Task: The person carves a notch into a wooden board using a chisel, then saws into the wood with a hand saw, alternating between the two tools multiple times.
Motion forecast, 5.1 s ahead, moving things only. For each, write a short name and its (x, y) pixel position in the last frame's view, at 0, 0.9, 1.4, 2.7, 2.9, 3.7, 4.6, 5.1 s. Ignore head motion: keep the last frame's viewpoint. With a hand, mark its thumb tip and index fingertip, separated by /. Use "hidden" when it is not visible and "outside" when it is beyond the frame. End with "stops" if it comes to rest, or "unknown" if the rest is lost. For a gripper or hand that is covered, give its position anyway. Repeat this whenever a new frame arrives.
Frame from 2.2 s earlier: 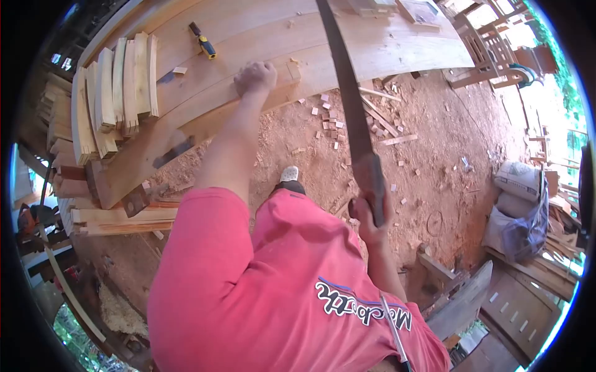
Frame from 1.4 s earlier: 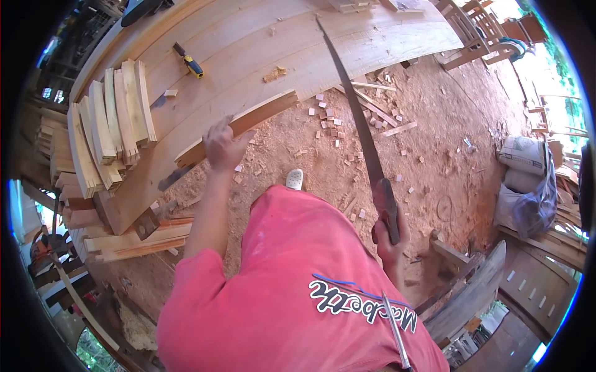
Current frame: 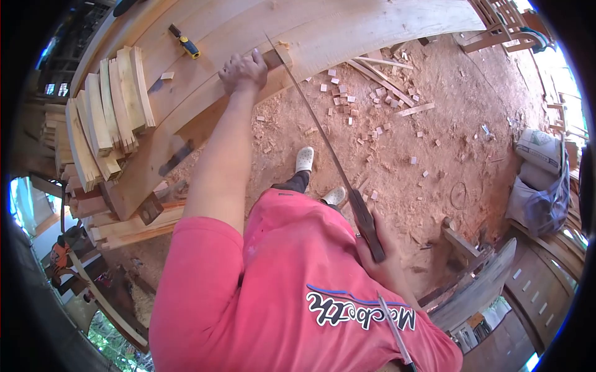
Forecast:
hand saw with wooden handle: (326, 141) (298, 73) (376, 134) (306, 102) (309, 105) (317, 121) (329, 137) (321, 129)
left hand: (257, 51)/(245, 62) (255, 53)/(246, 58) (271, 88)/(261, 95) (272, 44)/(254, 60) (276, 45)/(254, 62) (274, 45)/(247, 57) (267, 45)/(249, 57) (252, 49)/(246, 55)
right hand: (359, 237)/(371, 205) (314, 145)/(322, 110) (376, 227)/(389, 203) (337, 184)/(351, 151) (339, 187)/(354, 152) (341, 186)/(353, 153) (358, 208)/(366, 179) (345, 195)/(357, 162)

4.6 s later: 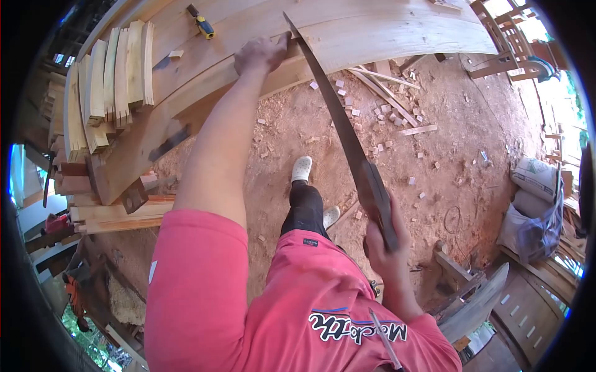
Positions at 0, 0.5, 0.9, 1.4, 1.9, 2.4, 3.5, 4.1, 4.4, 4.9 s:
hand saw with wooden handle: (346, 135) (340, 124) (316, 60) (318, 68) (340, 125) (319, 68) (309, 53) (310, 57) (350, 151) (336, 116)
left hand: (289, 35)/(266, 47) (272, 37)/(263, 45) (271, 37)/(262, 43) (273, 37)/(263, 45) (272, 37)/(260, 45) (271, 37)/(263, 46) stops
right hand: (370, 217)/(382, 185) (359, 200)/(375, 165) (331, 107)/(342, 81) (340, 132)/(350, 103) (361, 203)/(373, 173) (335, 133)/(350, 100) (331, 118)/(341, 90) (334, 126)/(346, 97) (372, 240)/(386, 207) (358, 197)/(373, 163)

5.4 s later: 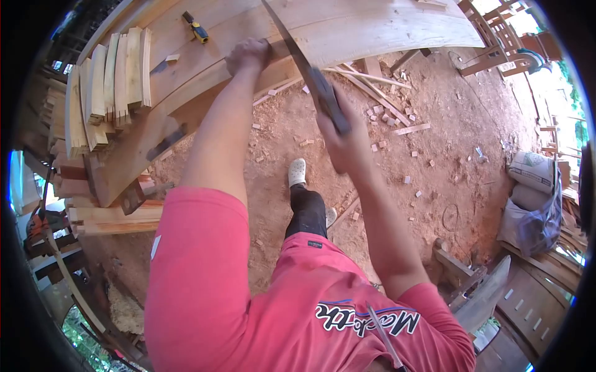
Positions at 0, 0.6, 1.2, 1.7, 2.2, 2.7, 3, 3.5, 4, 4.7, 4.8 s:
hand saw with wooden handle: (302, 63) (300, 65) (307, 76) (300, 56) (322, 89) (339, 144) (322, 73) (303, 69) (296, 65) (396, 95) (393, 89)
curved wooden board: (229, 79) (227, 80) (229, 79) (228, 79) (225, 77) (230, 70) (229, 71) (223, 74) (237, 83) (220, 91) (231, 100)
left hand: (258, 40)/(252, 48) (257, 39)/(250, 46) (258, 39)/(252, 45) (256, 44)/(248, 49) (254, 42)/(244, 49) (251, 42)/(239, 48) (252, 42)/(240, 47) (257, 41)/(248, 51) (259, 42)/(256, 53) (219, 73)/(223, 86) (216, 79)/(226, 93)
right hand: (324, 127)/(334, 97) (320, 118)/(330, 90) (329, 136)/(339, 106) (318, 121)/(327, 90) (341, 161)/(349, 124) (361, 234)/(372, 197) (323, 151)/(336, 113) (320, 139)/(332, 107) (326, 142)/(336, 112) (404, 164)/(396, 158) (404, 156)/(399, 151)

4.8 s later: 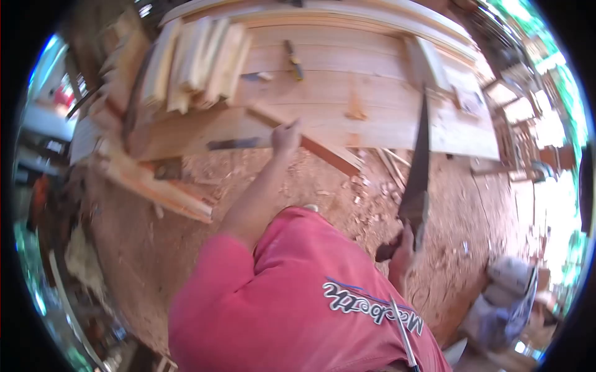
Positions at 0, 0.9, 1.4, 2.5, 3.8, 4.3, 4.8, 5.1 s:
hand saw with wooden handle: (417, 181) (384, 173) (377, 161) (375, 186) (370, 137) (370, 142) (370, 182) (371, 160)
curved wooden board: (303, 139) (309, 126) (310, 122) (306, 119) stops
left hand: (300, 118)/(300, 131) (343, 131)/(327, 121) (360, 111)/(336, 112) (361, 111)/(334, 106) (343, 104)/(333, 104) stops
right hand: (408, 228)/(405, 224) (379, 246)/(396, 229) (378, 228)/(392, 209) (372, 238)/(388, 218) (369, 183)/(380, 167) (372, 192)/(383, 177) (370, 239)/(384, 220) (368, 212)/(381, 195)

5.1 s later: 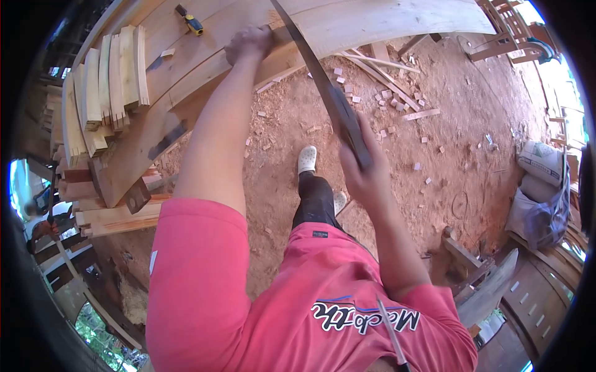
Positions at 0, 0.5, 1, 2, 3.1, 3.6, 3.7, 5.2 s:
hand saw with wooden handle: (319, 74) (299, 34) (349, 144) (303, 48) (296, 34) (312, 65) (293, 28) (338, 141)
curved wooden board: (230, 72) (228, 71) (226, 71) (228, 70) (230, 70) (229, 70) (229, 70) (226, 60)
left hand: (261, 25)/(253, 32) (261, 26)/(252, 34) (259, 28)/(250, 37) (260, 29)/(254, 37) (258, 26)/(254, 35) (259, 28)/(254, 37) (259, 27)/(253, 36) (255, 28)/(241, 36)
right hand: (345, 150)/(357, 116) (320, 90)/(334, 61) (376, 239)/(389, 205) (328, 116)/(339, 83) (324, 101)/(333, 72) (337, 135)/(348, 102) (319, 97)/(329, 68) (361, 246)/(373, 211)

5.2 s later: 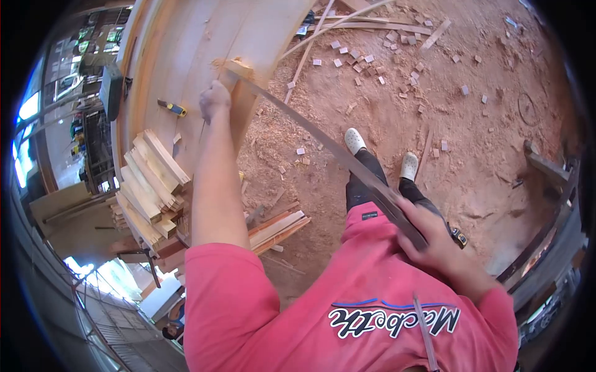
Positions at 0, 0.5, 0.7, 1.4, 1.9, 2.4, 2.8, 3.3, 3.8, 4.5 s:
hand saw with wooden handle: (321, 139) (258, 112) (319, 82) (362, 33) (336, 55) (290, 70) (259, 107) (274, 116) (251, 110) (304, 128)
curved wooden board: (216, 119) (227, 126) (229, 118) (216, 129) (223, 151) (222, 131) (227, 125) stops
left hand: (213, 84)/(213, 93) (220, 81)/(222, 89) (225, 88)/(220, 90) (222, 110)/(215, 112) (235, 136)/(229, 142) (233, 112)/(224, 116) (217, 73)/(222, 88) (223, 71)/(223, 87) (224, 70)/(223, 86) (213, 84)/(222, 90)
right hand: (397, 228)/(389, 191) (333, 180)/(323, 125) (418, 207)/(428, 163) (410, 149)/(412, 134) (388, 179)/(395, 153) (375, 178)/(380, 129) (343, 175)/(337, 129) (347, 180)/(340, 137) (319, 162)/(310, 118) (367, 196)/(361, 155)

